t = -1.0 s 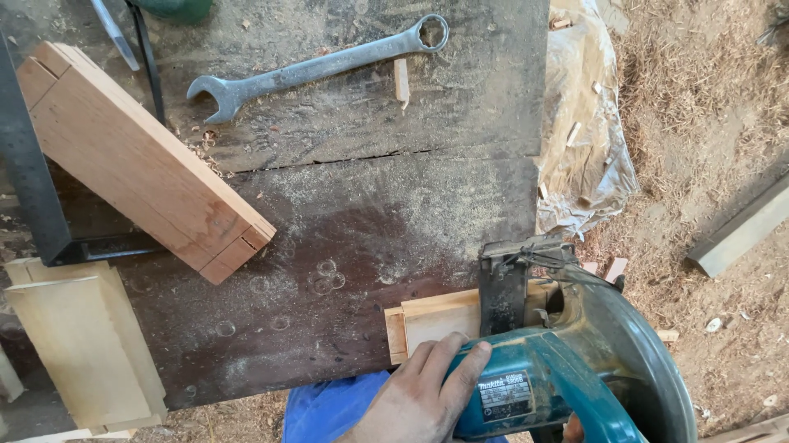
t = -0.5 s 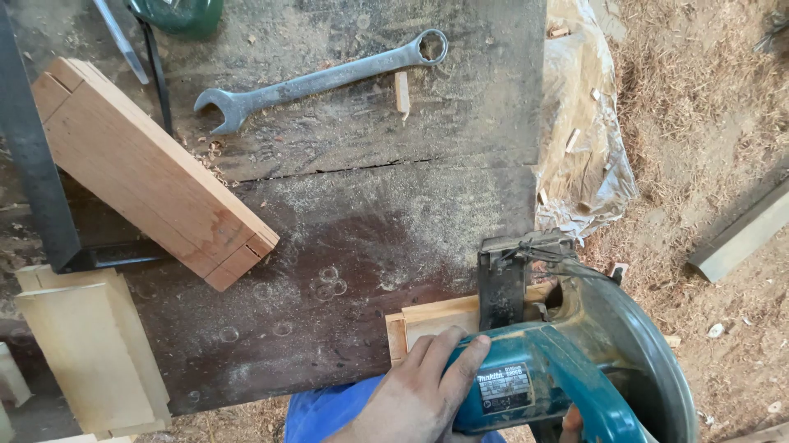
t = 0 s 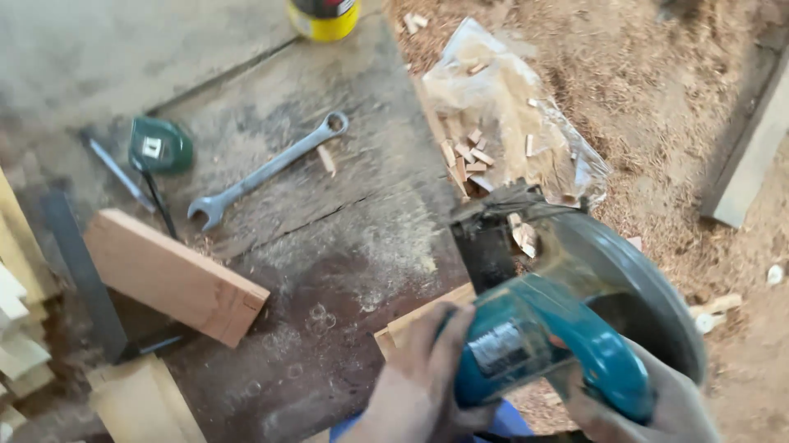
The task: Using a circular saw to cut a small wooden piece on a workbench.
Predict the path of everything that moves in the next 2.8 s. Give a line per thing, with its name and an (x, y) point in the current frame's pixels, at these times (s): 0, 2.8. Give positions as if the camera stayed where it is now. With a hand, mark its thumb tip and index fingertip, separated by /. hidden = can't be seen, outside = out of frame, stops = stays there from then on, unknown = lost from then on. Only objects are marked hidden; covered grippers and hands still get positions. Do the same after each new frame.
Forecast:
teal Makita circular saw: (565, 314) outside
small light wooden board with notched ends: (425, 322) outside
left hand: (489, 404)/(467, 307) outside
right hand: (572, 403)/(576, 345) outside

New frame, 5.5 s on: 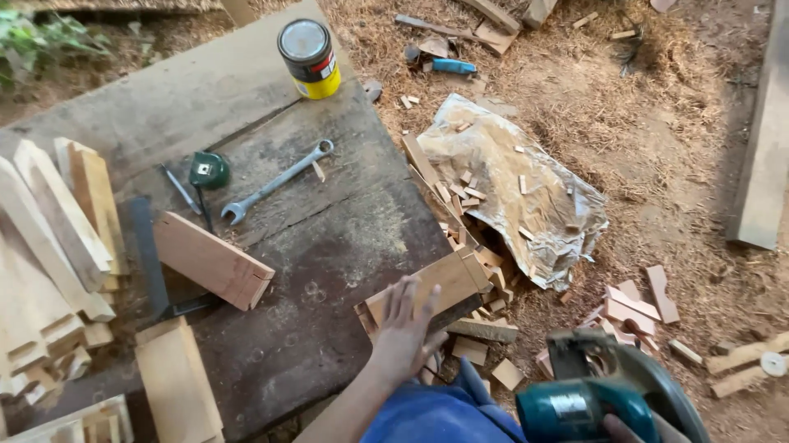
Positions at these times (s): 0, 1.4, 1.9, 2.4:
teal Makita circular saw: (604, 396) (483, 305) (456, 284) (453, 283)
small light wooden board with notched ends: (427, 293) (393, 277) stops
left hand: (446, 341)/(436, 288) (429, 392)/(413, 312) (423, 382)/(408, 305) (422, 368)/(406, 304)
right hand: (612, 416)/(609, 396) (513, 368)/(524, 350) unknown

